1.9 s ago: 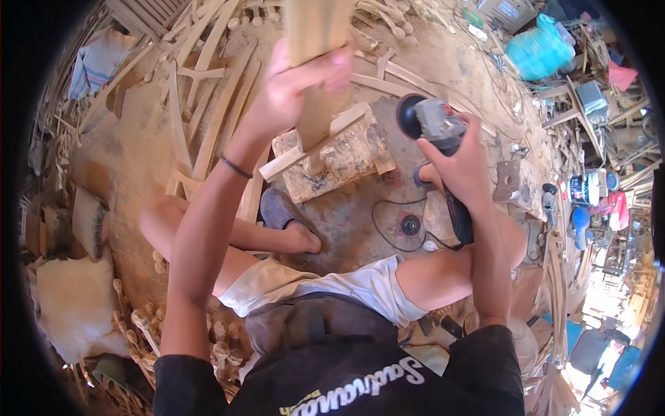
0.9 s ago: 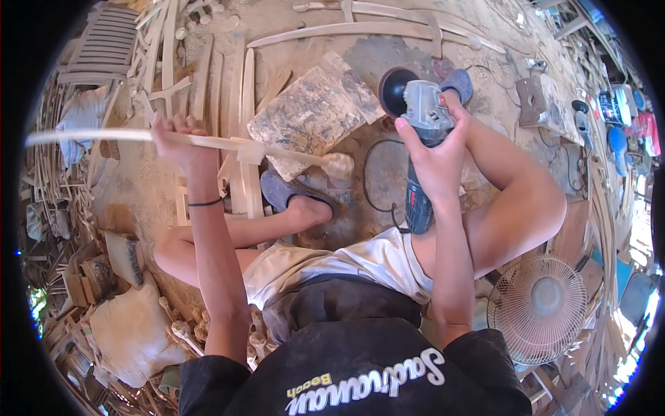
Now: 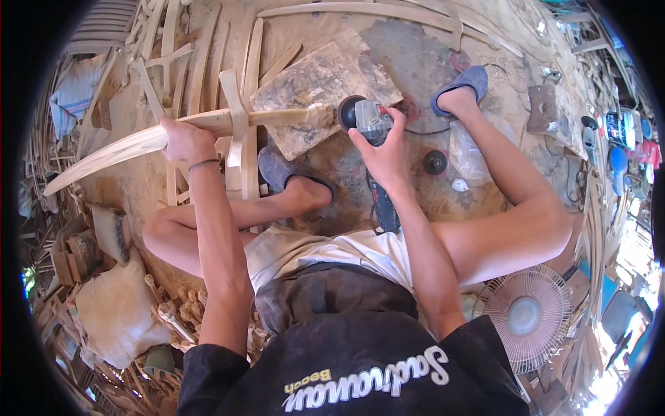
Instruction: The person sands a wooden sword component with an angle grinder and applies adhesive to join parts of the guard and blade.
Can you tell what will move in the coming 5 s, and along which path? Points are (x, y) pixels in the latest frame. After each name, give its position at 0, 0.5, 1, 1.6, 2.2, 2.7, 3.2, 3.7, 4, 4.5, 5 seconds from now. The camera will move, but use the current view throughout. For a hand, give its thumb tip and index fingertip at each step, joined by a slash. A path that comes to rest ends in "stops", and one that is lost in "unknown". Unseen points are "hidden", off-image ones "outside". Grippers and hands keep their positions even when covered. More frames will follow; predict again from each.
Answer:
wooden sword with crossguard and knob pommel: (229, 121) (229, 120) (229, 127) (228, 127) (228, 128) (227, 128) (226, 129) (224, 126) (246, 113) (266, 101) (244, 115)
left hand: (167, 115)/(169, 130) (162, 111)/(170, 125) (162, 122)/(172, 134) (162, 123)/(170, 137) (164, 124)/(172, 137) (164, 126)/(173, 139) (166, 128)/(174, 131) (163, 127)/(169, 131) (165, 97)/(167, 104) (194, 73)/(170, 20) (128, 97)/(136, 107)
right hand: (354, 132)/(389, 110) (358, 132)/(391, 111) (348, 136)/(379, 113) (349, 138)/(380, 115) (346, 139)/(377, 117) (345, 140)/(376, 117) (349, 138)/(380, 116) (355, 137)/(387, 117) (353, 136)/(385, 113) (372, 124)/(411, 109) (358, 131)/(396, 112)

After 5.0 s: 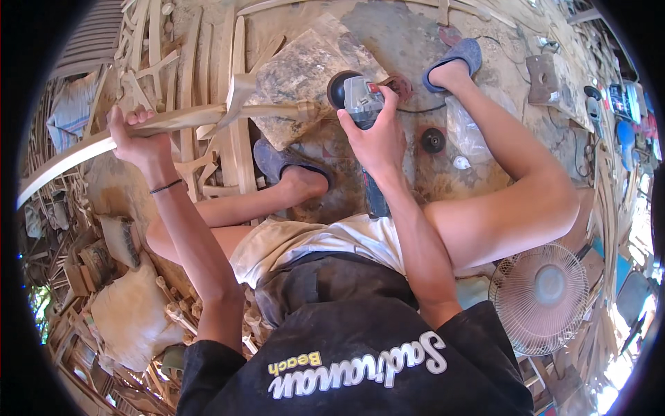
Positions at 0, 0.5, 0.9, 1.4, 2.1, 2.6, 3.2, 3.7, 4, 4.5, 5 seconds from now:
wooden sword with crossguard and knob pommel: (226, 111) (223, 116) (212, 133) (212, 129) (210, 143) (219, 142) (223, 132) (167, 177) (160, 189) (114, 239) (64, 296)
angle grinder with sanding disc: (369, 140) (312, 143) (333, 135) (315, 140) (301, 129) (275, 94) (215, 115) (113, 158) (126, 172) (163, 182) (195, 230)
left hand: (114, 112)/(123, 119) (126, 127)/(129, 133) (140, 153)/(142, 156) (136, 146)/(138, 151) (155, 163)/(161, 169) (198, 146)/(178, 157) (253, 116)/(252, 108) (195, 147)/(198, 148) (201, 164)/(191, 160) (101, 222)/(110, 231) (100, 396)/(77, 343)
right hand: (342, 114)/(380, 90) (333, 119)/(369, 94) (329, 126)/(361, 98) (327, 125)/(358, 97) (344, 114)/(380, 93) (352, 107)/(387, 91) (351, 105)/(389, 87) (348, 103)/(382, 84) (348, 106)/(381, 87) (344, 120)/(383, 84) (354, 115)/(385, 76)

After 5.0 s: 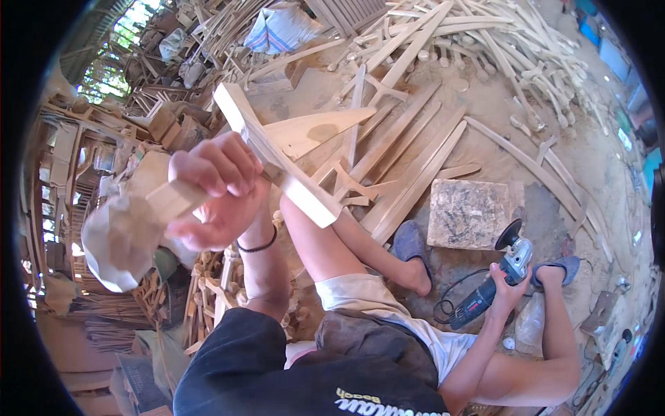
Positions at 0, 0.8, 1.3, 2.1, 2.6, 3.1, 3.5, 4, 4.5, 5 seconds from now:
wooden sword with crossguard and knob pommel: (275, 154) (361, 136) (445, 163) (473, 124) (552, 156) (587, 193) (575, 211) (559, 201) (544, 188) (551, 186)
angle grinder with sanding disc: (496, 281) (535, 320) (534, 288) (532, 264) stops
left hand: (165, 241)/(213, 184) (262, 142)/(282, 154) (326, 191)/(346, 139) (276, 107)/(325, 57) (465, 213)/(456, 97) (500, 311)/(520, 156) (439, 374)/(495, 213) (495, 350)/(494, 257) (482, 351)/(474, 244) (492, 325)/(473, 212)
right hand: (494, 266)/(524, 256) (564, 304)/(550, 281) (542, 286)/(528, 258) (511, 267)/(516, 274) (542, 328)/(540, 331) (538, 320)/(535, 326) (540, 318)/(537, 325) (553, 250)/(560, 245) (504, 220)/(512, 176) (512, 219)/(514, 173)

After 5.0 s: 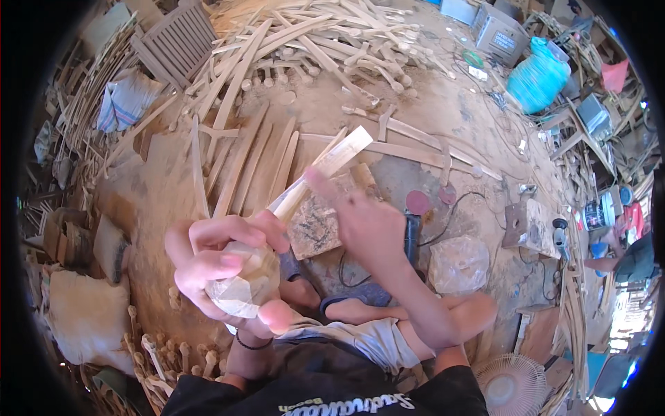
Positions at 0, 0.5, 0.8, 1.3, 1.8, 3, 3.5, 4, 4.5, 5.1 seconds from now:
wooden sword with crossguard and knob pommel: (306, 183) (337, 183) (342, 205) (318, 177) (335, 209) (284, 216) (281, 215) (288, 214) (284, 203) (268, 193)
small white glue bottle: (436, 298) (436, 298) (436, 298) (436, 298) (475, 300) (349, 233) (353, 235) (345, 235) (407, 199) (361, 207)
left hand: (306, 332)/(231, 250) (292, 312)/(224, 232) (240, 314)/(205, 241) (177, 258)/(180, 210) (293, 325)/(248, 295) (295, 360)/(258, 340) (287, 362)/(251, 339) (289, 366)/(257, 343) (205, 331)/(197, 306) (141, 299)/(144, 282)
right hand: (348, 208)/(324, 169) (346, 211)/(321, 162) (351, 242)/(350, 211) (423, 300)/(433, 306) (467, 296)/(468, 293) (332, 241)/(348, 225) (337, 242)/(352, 227) (328, 243)/(343, 228) (404, 203)/(406, 198) (419, 229)/(422, 225)

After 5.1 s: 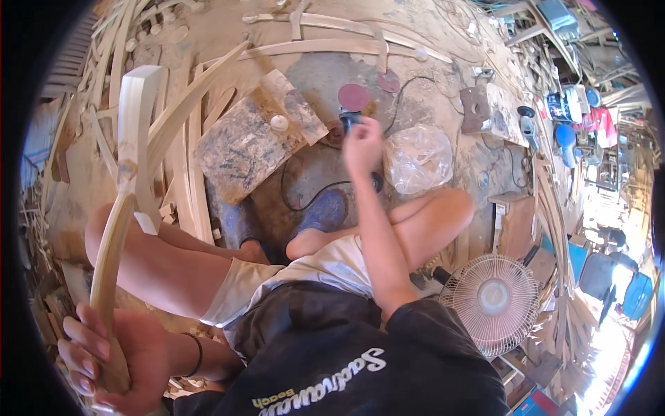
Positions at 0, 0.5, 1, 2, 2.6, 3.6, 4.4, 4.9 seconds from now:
wooden sword with crossguard and knob pommel: (137, 177) (109, 166) (96, 181) (89, 239) (126, 147) (112, 169) (83, 201) (83, 207)
left hand: (97, 385)/(87, 371) (131, 382)/(108, 363) (151, 370)/(122, 346) (152, 340)/(118, 334) (78, 345)/(50, 302) (184, 394)/(84, 308) (175, 359)/(67, 297) (109, 340)/(74, 290)
right hand: (359, 129)/(362, 123) (412, 160)/(416, 163) (356, 100)/(359, 89) (193, 210)/(161, 135) (395, 108)/(396, 110) (327, 123)/(329, 112) (220, 144)/(167, 112) (297, 129)/(305, 114)

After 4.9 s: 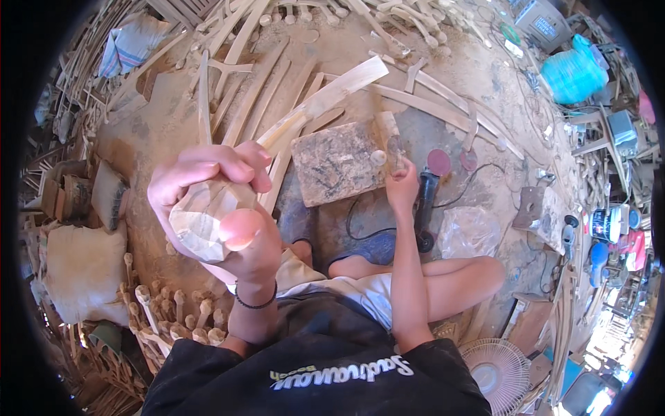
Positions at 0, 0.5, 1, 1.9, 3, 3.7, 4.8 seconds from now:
wooden sword with crossguard and knob pommel: (303, 112) (319, 110) (307, 114) (334, 112) (341, 101) (347, 108) (319, 109)
small white glue bottle: (378, 158) (389, 150) (365, 147) (369, 154) hidden hidden hidden
left hand: (244, 223)/(195, 165) (260, 293)/(227, 182) (268, 290)/(228, 191) (252, 244)/(204, 179) (206, 197)/(192, 155) (295, 215)/(224, 181) (304, 228)/(241, 185)
right hand: (389, 169)/(400, 160) (382, 157)/(390, 148) (352, 150)/(369, 138) (363, 159)/(376, 148) (457, 226)/(459, 234) (375, 123)/(395, 85) (350, 159)/(367, 106)

